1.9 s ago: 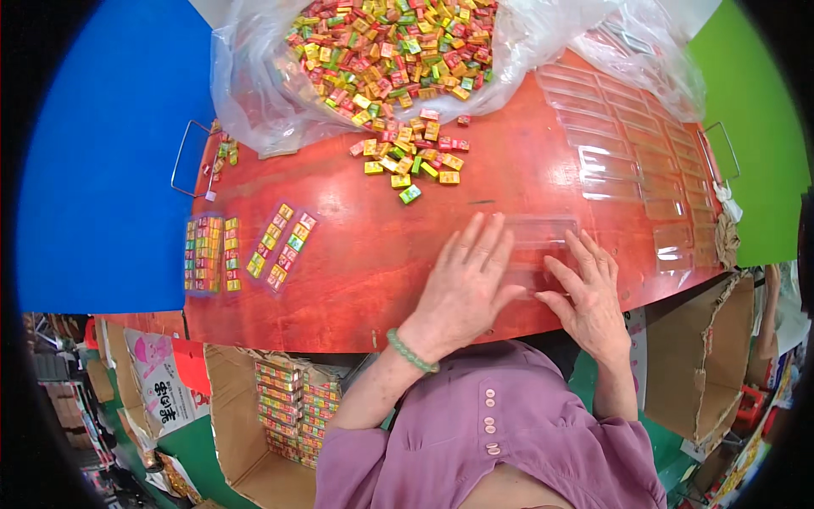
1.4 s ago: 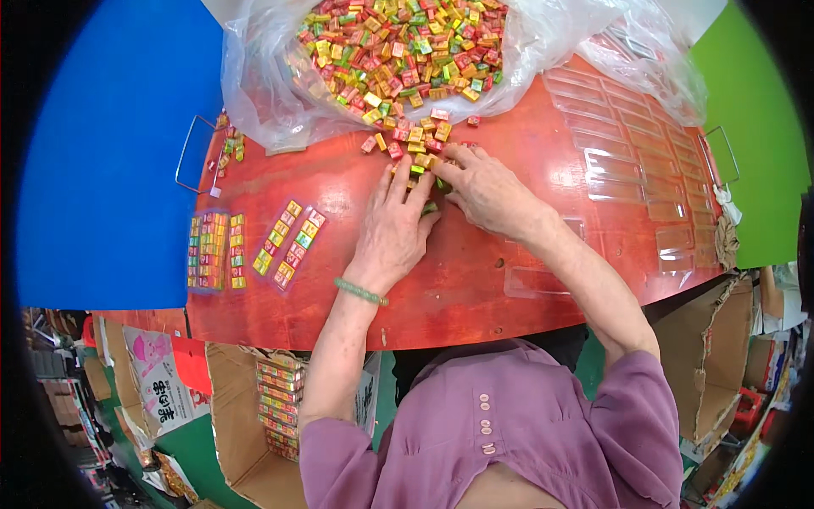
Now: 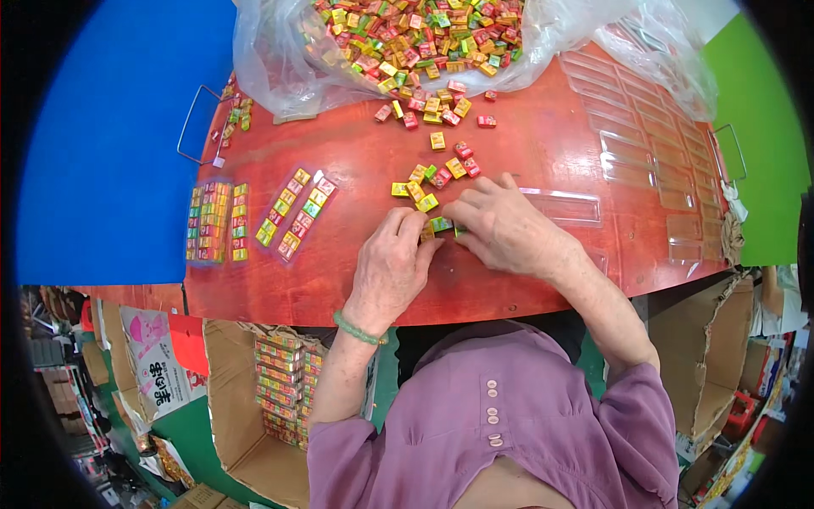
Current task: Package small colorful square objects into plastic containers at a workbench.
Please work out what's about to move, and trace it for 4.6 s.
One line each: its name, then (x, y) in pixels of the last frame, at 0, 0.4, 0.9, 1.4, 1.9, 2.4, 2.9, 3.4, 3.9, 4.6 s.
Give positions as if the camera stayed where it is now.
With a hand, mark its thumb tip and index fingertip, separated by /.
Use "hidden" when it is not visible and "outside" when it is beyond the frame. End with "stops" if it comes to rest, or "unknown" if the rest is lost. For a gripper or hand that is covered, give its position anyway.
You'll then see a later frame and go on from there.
clear plastic tray: (560, 207) (560, 207) (560, 207) (560, 207) (560, 207) (560, 207) (560, 207) (560, 207) (549, 181) (541, 188)
green wrapped candy: (440, 224) (444, 227) (395, 248) (392, 244) (405, 268) (407, 274) hidden hidden hidden hidden
orange wrapped candy: (427, 230) (407, 245) (380, 265) (419, 264) (419, 264) (420, 268) (416, 270) stops
yellow wrapped candy: (459, 230) (477, 222) (475, 251) (470, 252) (452, 256) (432, 266) stops
green wrapped candy: hidden (490, 210) (487, 242) (482, 258) (469, 261) (456, 263) (443, 266) (437, 261) stops
orange wrapped candy: hidden hidden (495, 208) (495, 208) (495, 208) (495, 208) (495, 208) (491, 209) (470, 221) (466, 243)
orange wrapped candy: hidden (483, 195) (488, 193) (488, 193) (488, 193) (488, 193) (488, 193) (488, 193) (476, 209) hidden
left hand: (433, 244)/(423, 222) (440, 245)/(440, 219) (390, 273)/(378, 247) (430, 275)/(402, 238) (412, 284)/(400, 251) (419, 286)/(401, 261) (415, 286)/(411, 251) (418, 282)/(413, 254) stops
right hand: (461, 237)/(455, 217) (499, 214)/(490, 198) (491, 248)/(493, 238) (477, 268)/(484, 244) (459, 268)/(456, 247) (435, 278)/(427, 255) (440, 277)/(431, 255) (494, 226)/(488, 202) (474, 230)/(484, 206) (482, 251)/(468, 232)

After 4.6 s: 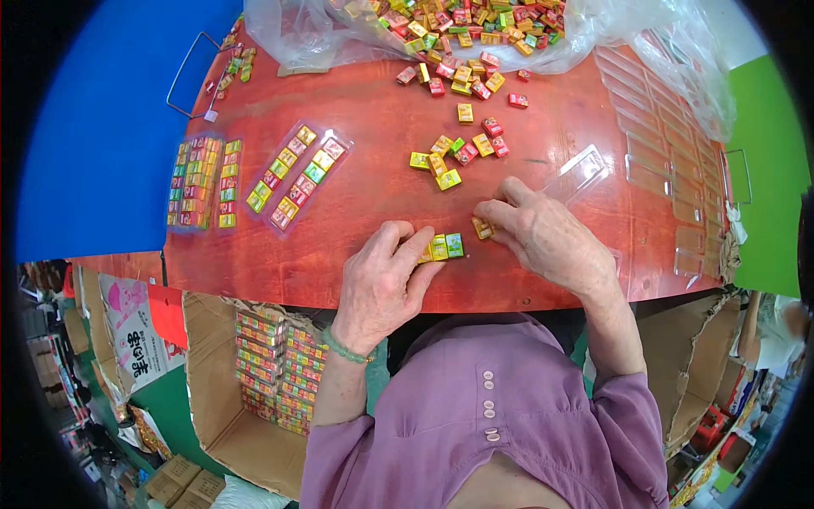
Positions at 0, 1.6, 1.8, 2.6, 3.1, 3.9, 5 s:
orange wrapped candy: (425, 253) (412, 241) (411, 240) hidden hidden (416, 250) (413, 256)
green wrapped candy: (454, 244) (454, 244) (454, 244) (454, 244) (454, 244) (454, 244) (438, 251)
orange wrapped candy: (482, 227) (457, 242) (457, 242) (457, 242) (457, 242) (457, 242) hidden
orange wrapped candy: (438, 164) (495, 210) (498, 222) (521, 217) (511, 230) (501, 168) (501, 168)
left hand: (433, 264)/(430, 229) (433, 259)/(430, 226) (432, 258)/(429, 225) (431, 258)/(428, 226) (432, 260)/(427, 226) (433, 260)/(420, 223) (415, 269)/(415, 238)
right hand: (497, 236)/(483, 214) (501, 211)/(501, 195) (503, 222)/(506, 208) (517, 226)/(520, 203) (513, 244)/(512, 215) (492, 250)/(491, 222) (450, 266)/(439, 234)

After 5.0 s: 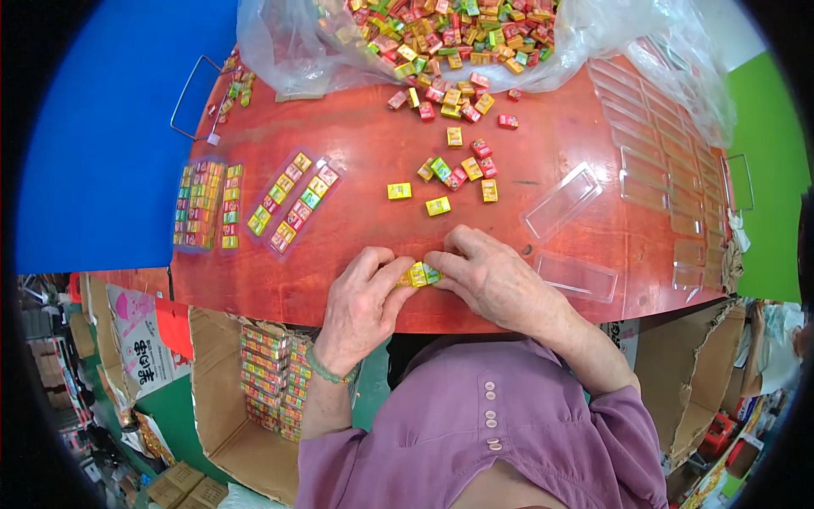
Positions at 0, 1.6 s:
right hand: (442, 287)/(430, 256) (460, 289)/(453, 271)

